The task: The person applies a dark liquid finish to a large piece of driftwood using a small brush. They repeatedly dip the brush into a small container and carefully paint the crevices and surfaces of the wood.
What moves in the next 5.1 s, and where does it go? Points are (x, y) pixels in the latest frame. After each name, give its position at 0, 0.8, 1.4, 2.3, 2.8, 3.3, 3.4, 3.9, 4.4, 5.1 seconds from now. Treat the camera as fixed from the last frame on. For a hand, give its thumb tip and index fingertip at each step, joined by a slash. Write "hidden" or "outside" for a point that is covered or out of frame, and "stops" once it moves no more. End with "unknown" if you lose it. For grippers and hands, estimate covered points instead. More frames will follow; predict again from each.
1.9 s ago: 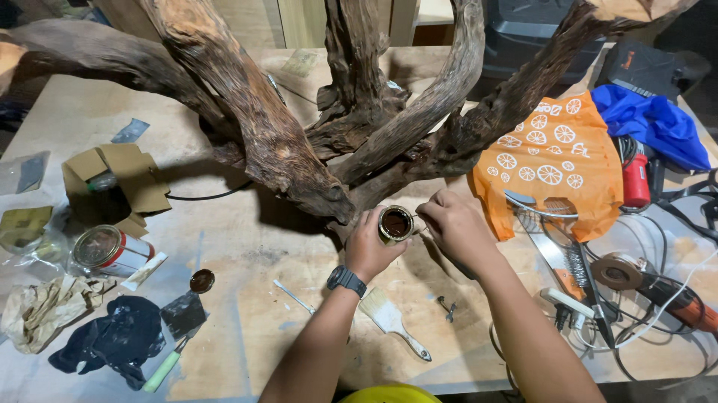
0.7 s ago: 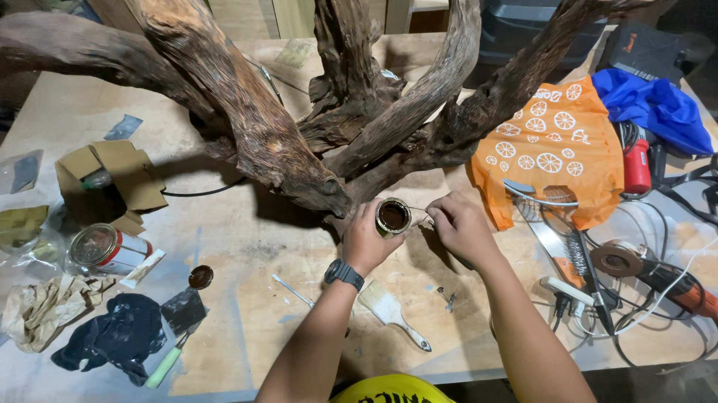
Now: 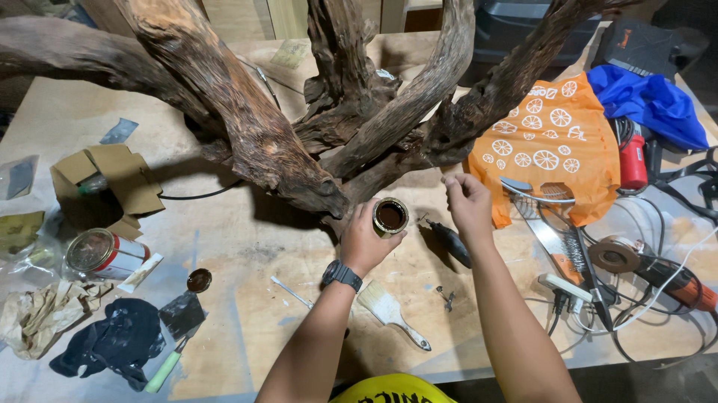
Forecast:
small thin brush: (434, 168) (420, 167) (409, 170) (412, 170) (413, 171) (412, 172) (412, 171) (413, 174) (412, 177) (412, 208)
right hand: (450, 179)/(444, 182) (424, 174)/(419, 174) (410, 180)/(407, 178) (416, 178)/(412, 178) (416, 180)/(413, 181) (414, 180)/(411, 181) (415, 181)/(412, 182) (414, 182)/(411, 181) (414, 186)/(411, 184) (418, 212)/(420, 212)

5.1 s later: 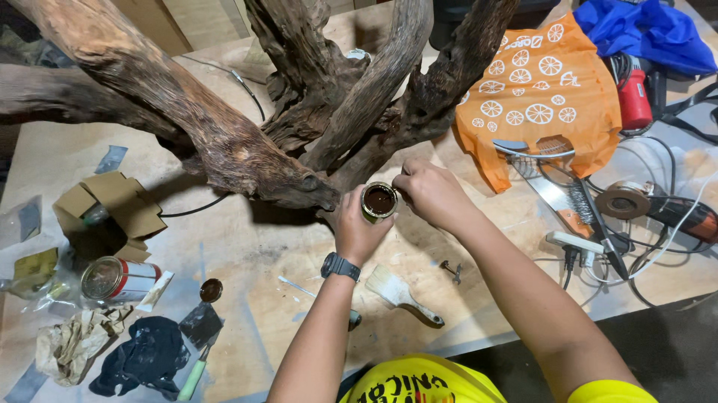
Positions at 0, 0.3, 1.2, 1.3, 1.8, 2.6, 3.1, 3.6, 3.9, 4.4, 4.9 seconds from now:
small thin brush: (399, 188) (399, 189) (409, 147) (414, 143) (407, 128) (408, 131) (411, 135) stops
right hand: (406, 192)/(408, 191) (411, 191)/(416, 191) (422, 161)/(420, 156) (418, 152)/(417, 146) (416, 144)/(414, 140) (414, 148)/(412, 145) stops

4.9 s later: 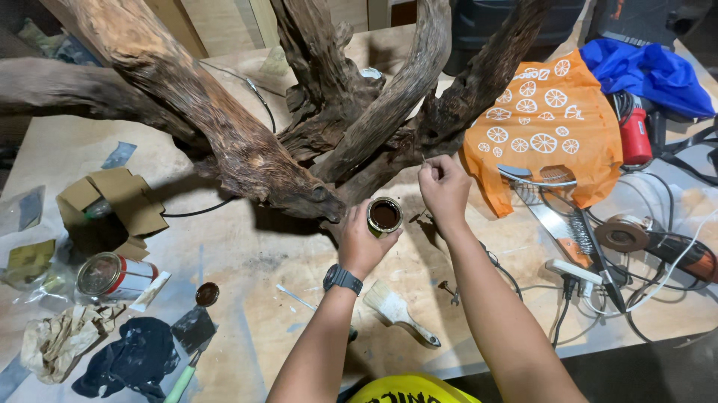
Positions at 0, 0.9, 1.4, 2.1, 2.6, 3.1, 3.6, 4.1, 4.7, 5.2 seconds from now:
small thin brush: (424, 158) (417, 153) (414, 161) (404, 161) (398, 202) (400, 204) (406, 207) (416, 173) (424, 157) (415, 157)
right hand: (428, 169)/(425, 166) (420, 162)/(419, 161) (418, 174)/(416, 174) (411, 170)/(409, 169) (407, 207)/(407, 203) (410, 207)/(411, 203) (419, 207)/(416, 205) (418, 179)/(415, 178) (426, 162)/(423, 161) (415, 161)/(412, 161)

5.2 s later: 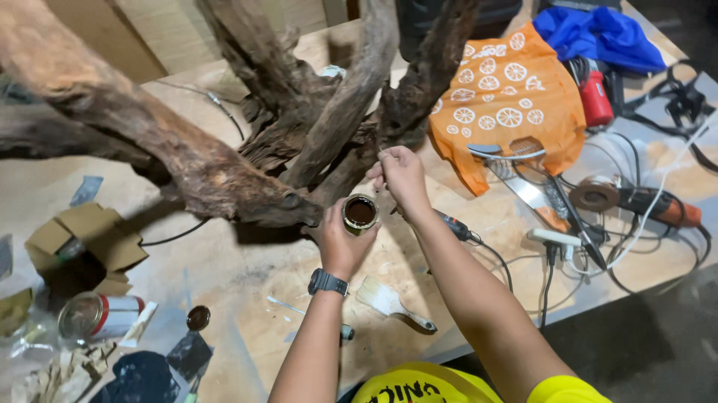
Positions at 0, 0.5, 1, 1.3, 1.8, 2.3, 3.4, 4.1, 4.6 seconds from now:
small thin brush: (380, 149) (377, 148) (377, 148) (378, 148) (375, 152) (370, 151) (376, 201) (374, 197) (368, 157)
right hand: (381, 153)/(378, 153) (378, 156)/(376, 156) (376, 157)/(374, 156) (378, 157)/(376, 156) (371, 159)/(368, 158) (368, 161)/(365, 160) (384, 207)/(388, 202) (389, 209)/(385, 210) (362, 165)/(361, 165)

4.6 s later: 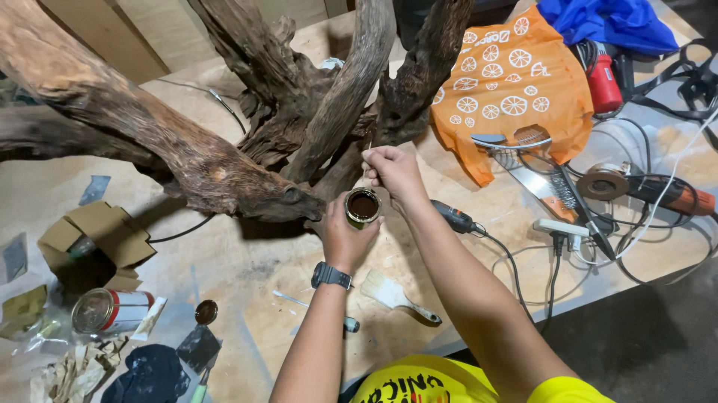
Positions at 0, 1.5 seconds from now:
right hand: (363, 155)/(362, 155) (370, 166)/(372, 170)

